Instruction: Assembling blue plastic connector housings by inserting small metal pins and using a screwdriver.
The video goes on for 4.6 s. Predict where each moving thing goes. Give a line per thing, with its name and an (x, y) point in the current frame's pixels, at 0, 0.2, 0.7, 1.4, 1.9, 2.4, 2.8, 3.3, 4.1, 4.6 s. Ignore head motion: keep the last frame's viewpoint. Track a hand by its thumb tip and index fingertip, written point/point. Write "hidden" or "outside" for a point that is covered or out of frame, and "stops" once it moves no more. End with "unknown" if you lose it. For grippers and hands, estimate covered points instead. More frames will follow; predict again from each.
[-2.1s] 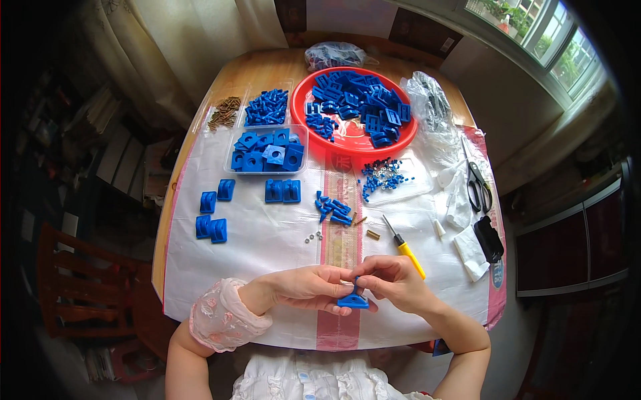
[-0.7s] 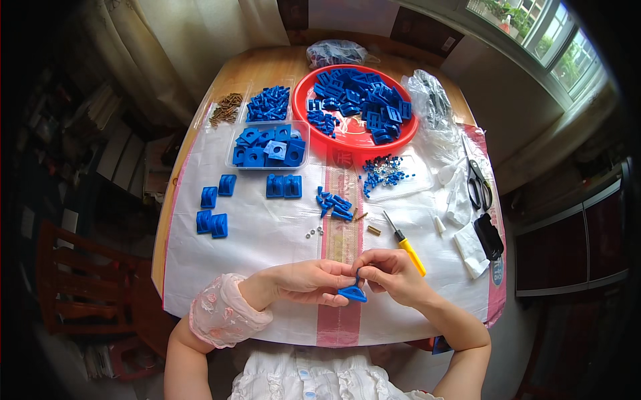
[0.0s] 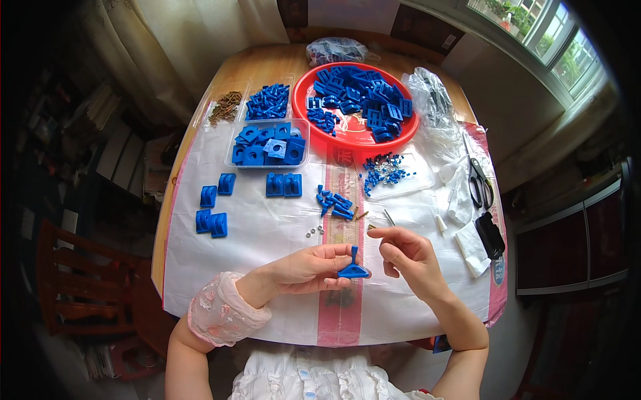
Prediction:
blue plastic connector housing with lever: (354, 270) (353, 268) (352, 269) (350, 265) (351, 265) (351, 268) (351, 261) (350, 251) stops
brass screw pin: hidden hidden hidden hidden hidden hidden (497, 194) (420, 229) (363, 251) (363, 252)
left hand: (349, 255)/(364, 255) (348, 253)/(359, 256) (349, 255)/(357, 254) (346, 251)/(353, 249) (346, 250)/(354, 249) (342, 253)/(351, 249) (345, 246)/(354, 243) stops
right hand: (384, 246)/(371, 234) (423, 235)/(405, 227) (522, 375)/(525, 375) (548, 395)/outside outside (549, 383)/(568, 381) (494, 199)/(494, 174) (367, 256)/(364, 249) (363, 258)/(367, 246) (365, 256)/(369, 252)

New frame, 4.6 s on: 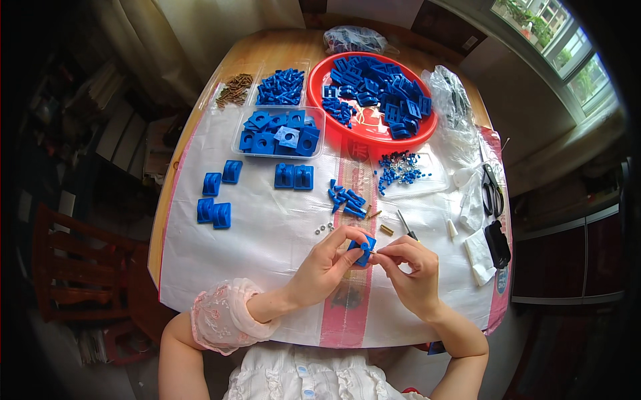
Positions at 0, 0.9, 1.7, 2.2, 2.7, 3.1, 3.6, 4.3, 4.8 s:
blue plastic connector housing with lever: (363, 250) (363, 253) (362, 254) (363, 257) (361, 262) (364, 264) (363, 261) (362, 268) (361, 270)
brass screw pin: (373, 253) (371, 256) (369, 255) (385, 263) (379, 271) (375, 275) stops
left hand: (360, 253)/(367, 244) (359, 252)/(364, 245) (358, 253)/(362, 246) (352, 247)/(360, 241) (351, 252)/(360, 248) (354, 253)/(362, 249) (352, 253)/(361, 246) (354, 259)/(365, 256) (354, 256)/(362, 259)
right hand: (374, 258)/(379, 254) (377, 260)/(380, 255) (374, 263)/(378, 257) (389, 268)/(398, 263) (383, 276)/(391, 267) (380, 282)/(387, 272) stops

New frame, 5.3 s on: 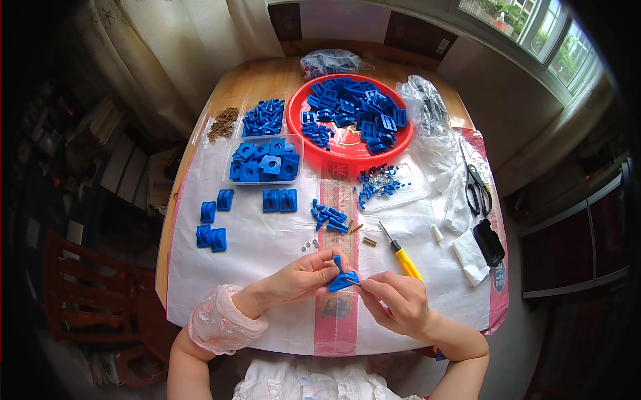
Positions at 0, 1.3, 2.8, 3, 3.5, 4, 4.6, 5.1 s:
small silver nut: (303, 249) (303, 249) (303, 249) (303, 249) hidden hidden (346, 272) hidden
left hand: (338, 267)/(345, 270) (342, 269)/(349, 270) (352, 289)/(356, 273) (352, 287)/(353, 268) (324, 253)/(314, 250) (304, 249)/(302, 244) (341, 274)/(344, 272) (341, 277)/(348, 275)

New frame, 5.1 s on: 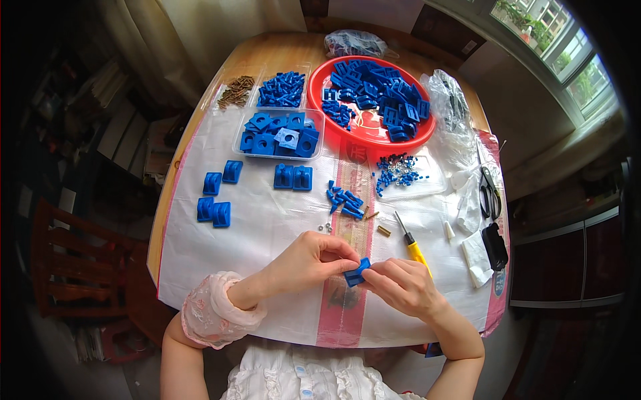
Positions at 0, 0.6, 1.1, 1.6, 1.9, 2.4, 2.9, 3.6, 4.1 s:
blue plastic connector housing with lever: (357, 273) (364, 269) (365, 269) (366, 265) (365, 263) (364, 252) (341, 212) stops
yellow-handled screwdriver: (415, 250) (415, 250) (415, 250) (415, 250) (415, 250) (415, 250) (410, 248) (386, 254) (386, 251)
left hand: (353, 266)/(359, 264) (357, 263)/(366, 256) (359, 270)/(367, 259) (360, 274)/(369, 259) (358, 267)/(367, 256) (355, 252)/(364, 244) (328, 212)/(335, 204) (329, 213)/(330, 201) (333, 221)/(333, 205)
right hand: (365, 285)/(366, 272) (367, 280)/(372, 263) (367, 280)/(371, 255) (367, 278)/(376, 254) (368, 278)/(379, 252) (398, 244)/(408, 228) (411, 255)/(423, 249) (386, 262)/(394, 249) (386, 260)/(394, 247)

